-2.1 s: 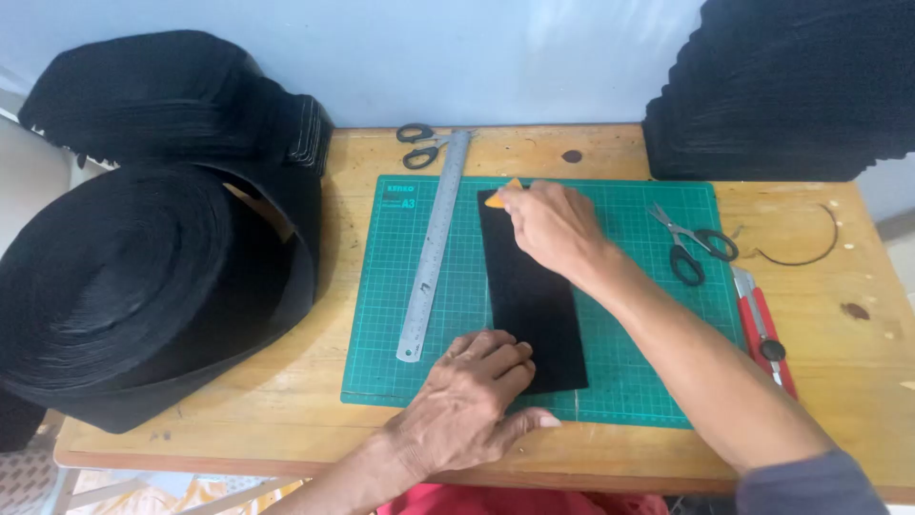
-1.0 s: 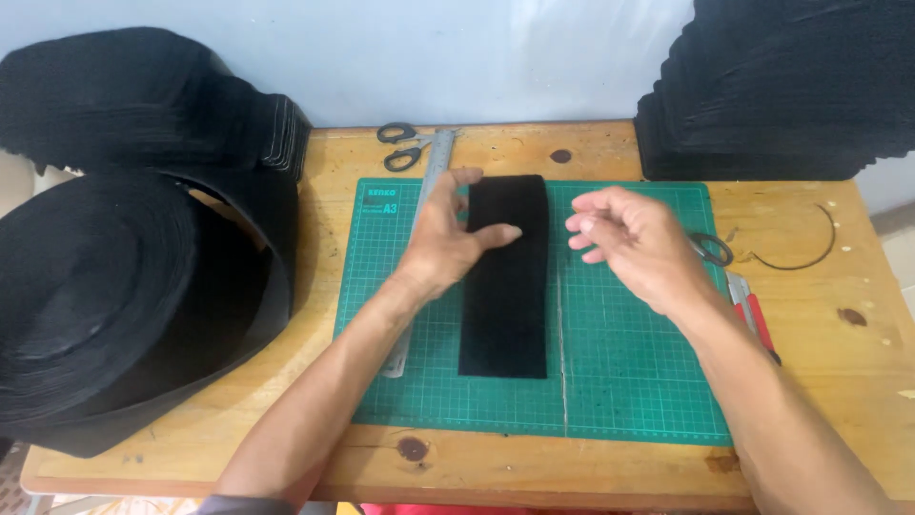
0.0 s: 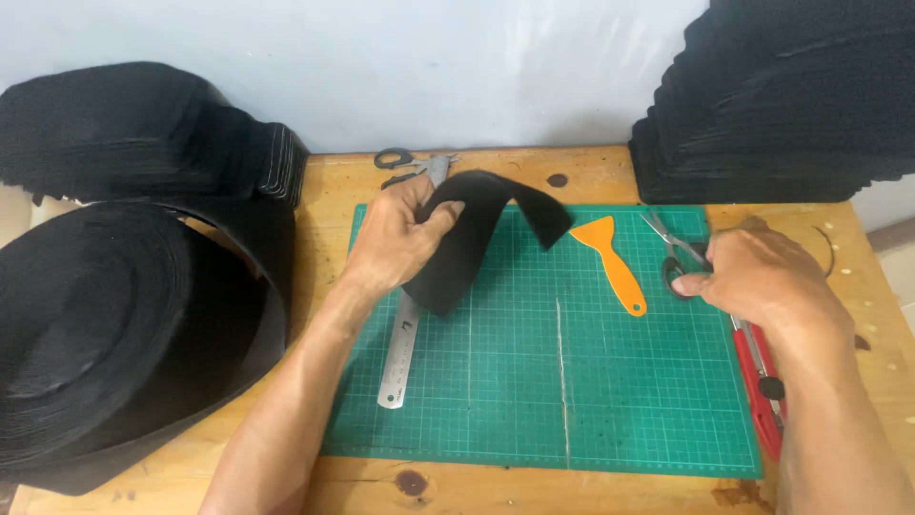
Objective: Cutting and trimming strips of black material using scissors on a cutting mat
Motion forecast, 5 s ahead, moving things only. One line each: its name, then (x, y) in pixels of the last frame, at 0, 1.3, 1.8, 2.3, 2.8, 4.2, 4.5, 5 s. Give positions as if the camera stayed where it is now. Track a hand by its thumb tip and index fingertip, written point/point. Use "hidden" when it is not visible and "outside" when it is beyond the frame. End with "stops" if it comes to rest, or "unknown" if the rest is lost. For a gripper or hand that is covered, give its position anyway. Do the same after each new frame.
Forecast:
black rectangular strip of material: (475, 215) (530, 268) (435, 108) (382, 87) (378, 86) (378, 96) (387, 96) (388, 97)
black-handled scissors: (678, 255) (694, 170) (629, 213) (547, 275) (538, 277) (548, 273) (541, 274) (540, 270)
left hand: (455, 205)/(424, 225) (494, 307)/(501, 283) (459, 173)/(441, 160) (420, 142)/(397, 135) (420, 144)/(398, 139) (421, 142)/(401, 141) (428, 145)/(411, 144) (429, 147)/(411, 144)
right hand: (677, 283)/(715, 290) (643, 202)/(683, 176) (610, 227)/(601, 237) (543, 292)/(546, 308) (538, 298)/(547, 318) (545, 284)/(548, 311) (539, 293)/(547, 314) (535, 285)/(545, 313)

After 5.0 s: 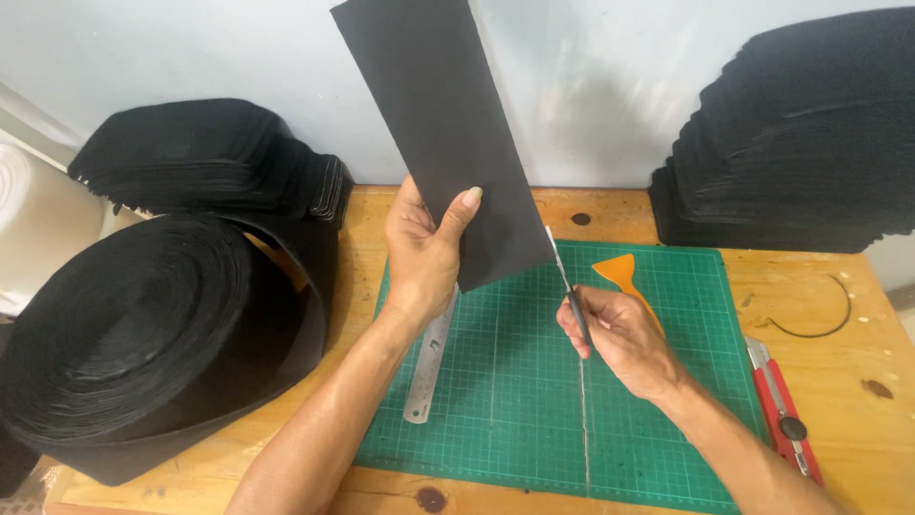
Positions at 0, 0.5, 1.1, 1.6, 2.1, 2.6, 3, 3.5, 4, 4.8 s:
black rectangular strip of material: (445, 137) (514, 175) (441, 126) (447, 128) (451, 129) (456, 135) (475, 142) (483, 145) (503, 164) (491, 203)
black-handled scissors: (570, 290) (614, 271) (584, 293) (575, 298) (580, 297) (573, 295) (581, 299) (582, 298) (620, 272) (588, 298)
left hand: (475, 180)/(460, 177) (556, 275)/(514, 214) (516, 224)/(468, 177) (521, 228)/(475, 185) (523, 230)/(479, 187) (525, 231)/(482, 190) (536, 246)/(498, 200) (541, 249)/(508, 204) (579, 269)/(538, 219) (519, 219)/(485, 191)
right hand: (561, 312)/(569, 339) (584, 292)/(594, 284) (574, 310)/(569, 334) (562, 322)/(571, 343) (573, 316)/(574, 344) (561, 315)/(577, 347) (565, 318)/(577, 341) (568, 318)/(581, 338) (586, 292)/(593, 297) (579, 311)/(572, 329)

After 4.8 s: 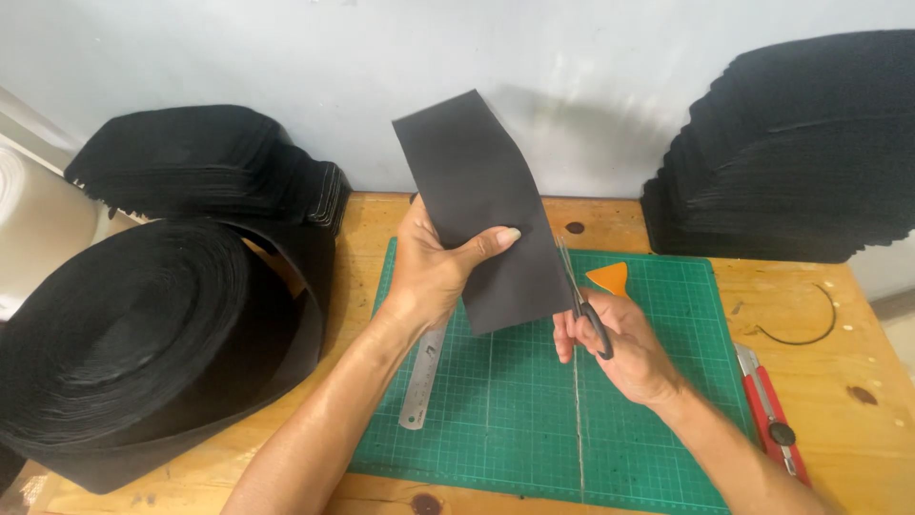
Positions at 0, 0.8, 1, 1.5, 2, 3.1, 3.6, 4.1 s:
black rectangular strip of material: (489, 212) (495, 220) (497, 224) (508, 232) (514, 239) (506, 258) stops
black-handled scissors: (583, 305) (584, 307) (585, 312) (589, 309) (591, 306) (571, 311) (602, 282) (585, 291)
left hand: (516, 227)/(483, 199) (519, 231)/(486, 201) (523, 238)/(493, 209) (535, 250)/(506, 217) (543, 259)/(512, 223) (515, 226)/(494, 216) stops
right hand: (575, 318)/(567, 336) (570, 323)/(565, 338) (567, 325)/(565, 339) (571, 323)/(569, 336) (578, 318)/(577, 337) (550, 337)/(573, 333) (592, 301)/(580, 318) (578, 309)/(573, 328)

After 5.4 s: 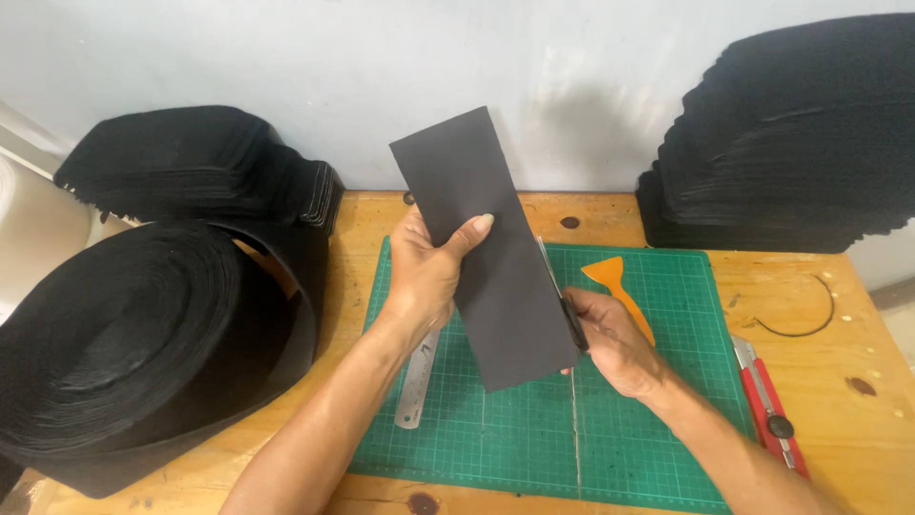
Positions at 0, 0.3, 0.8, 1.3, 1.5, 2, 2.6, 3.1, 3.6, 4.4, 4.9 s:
black rectangular strip of material: (489, 250) (489, 252) (497, 259) (512, 275) (520, 284) (530, 293) (519, 330) (520, 331) (529, 340) (524, 333) (524, 332)
black-handled scissors: (563, 300) (563, 300) (569, 299) (574, 298) (576, 297) (584, 281) (595, 272) (573, 285) (565, 305) stops
left hand: (491, 209)/(472, 204) (499, 211)/(480, 206) (508, 222)/(490, 216) (520, 234)/(503, 220) (535, 246)/(518, 235) (541, 252)/(525, 238) (525, 232)/(505, 224) (527, 233)/(506, 226) (529, 244)/(511, 234) (527, 239)/(511, 231) (525, 237)/(508, 231)
right hand: (553, 315)/(550, 336) (552, 318)/(556, 339) (557, 312)/(562, 336) (557, 305)/(561, 328) (562, 298)/(562, 323) (570, 296)/(566, 315) (590, 283)/(573, 306) (567, 298)/(568, 329) (546, 308)/(536, 325) (545, 313)/(546, 338) (533, 309)/(538, 338)

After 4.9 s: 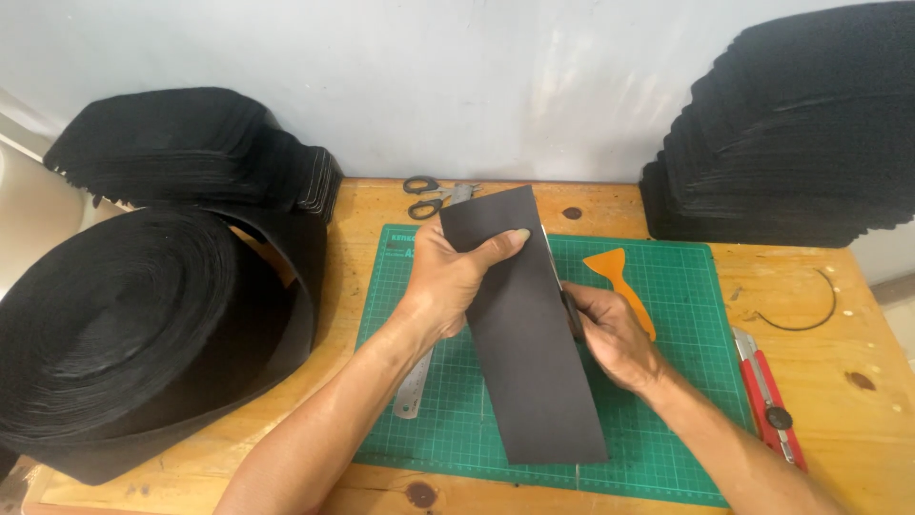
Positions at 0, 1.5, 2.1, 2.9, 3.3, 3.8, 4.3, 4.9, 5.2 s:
black rectangular strip of material: (526, 325) (536, 346) (542, 351) (491, 359) (478, 375) (454, 310) (431, 291) (440, 298) (443, 300)
black-handled scissors: (565, 293) (573, 296) (575, 289) (616, 244) (588, 262) (578, 290) (567, 298) (566, 297) (559, 302)
left hand: (529, 228)/(512, 222) (546, 241)/(527, 238) (552, 250)/(533, 245) (547, 298)/(540, 271) (548, 318)/(544, 294) (492, 260)/(485, 258) (470, 242)/(463, 235) (480, 252)/(472, 247) (477, 256)/(469, 252)
right hand: (536, 302)/(540, 331) (552, 300)/(541, 320) (549, 293)/(546, 314) (605, 255)/(591, 279) (565, 292)/(590, 266) (573, 306)/(571, 315) (563, 323)/(578, 332) (556, 319)/(574, 335) (554, 329)/(572, 341)

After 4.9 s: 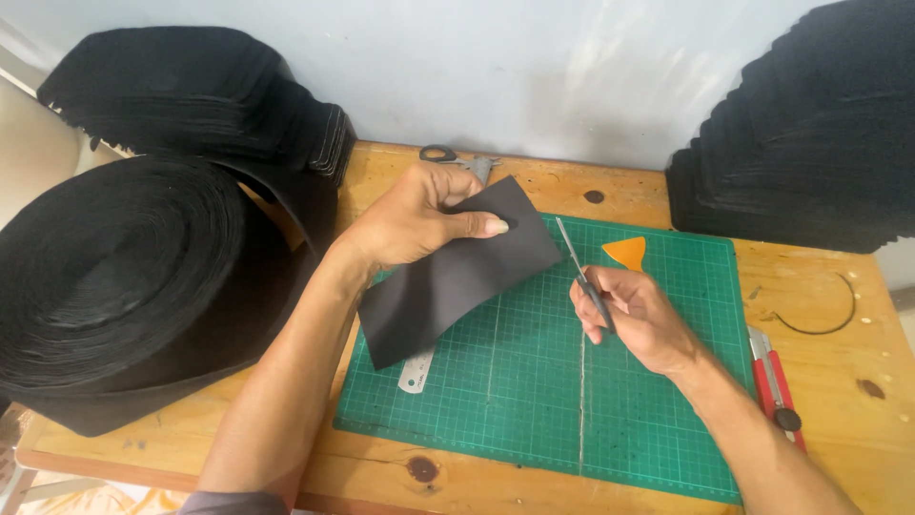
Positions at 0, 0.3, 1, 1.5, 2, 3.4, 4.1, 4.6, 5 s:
black rectangular strip of material: (456, 273) (458, 276) (469, 291) (469, 293) (474, 310) (471, 293) (462, 276) (457, 265) (454, 262)
left hand: (502, 229)/(493, 223) (497, 233)/(488, 227) (512, 245)/(507, 246) (506, 243)/(500, 247) (521, 265)/(514, 266) (512, 244)/(504, 241) (504, 225)/(494, 227) (502, 209)/(494, 211) (501, 206)/(493, 207)

